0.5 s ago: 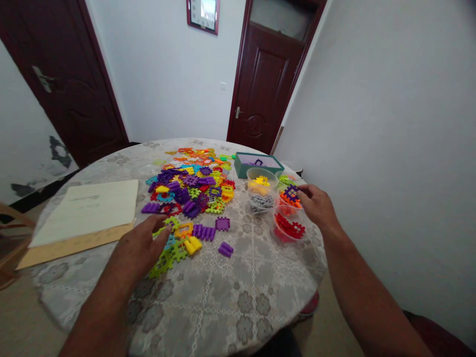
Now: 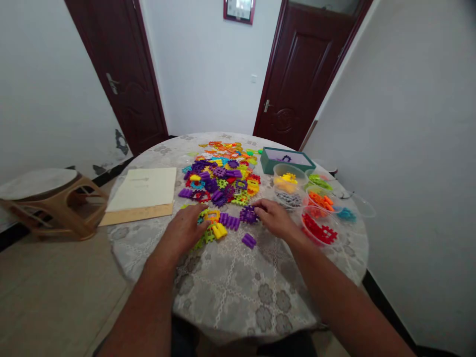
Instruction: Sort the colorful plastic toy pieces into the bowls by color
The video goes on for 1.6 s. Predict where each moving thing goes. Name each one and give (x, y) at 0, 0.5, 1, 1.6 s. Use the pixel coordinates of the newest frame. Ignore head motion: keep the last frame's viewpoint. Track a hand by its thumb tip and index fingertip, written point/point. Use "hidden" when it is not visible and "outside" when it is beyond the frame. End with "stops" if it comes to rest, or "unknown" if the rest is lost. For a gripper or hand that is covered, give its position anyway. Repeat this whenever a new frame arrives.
left hand: (208, 219)/(207, 208) (204, 224)/(205, 211) (245, 253)/(249, 238) (247, 245)/(251, 240)
right hand: (256, 210)/(250, 209) (247, 218)/(246, 209) stops

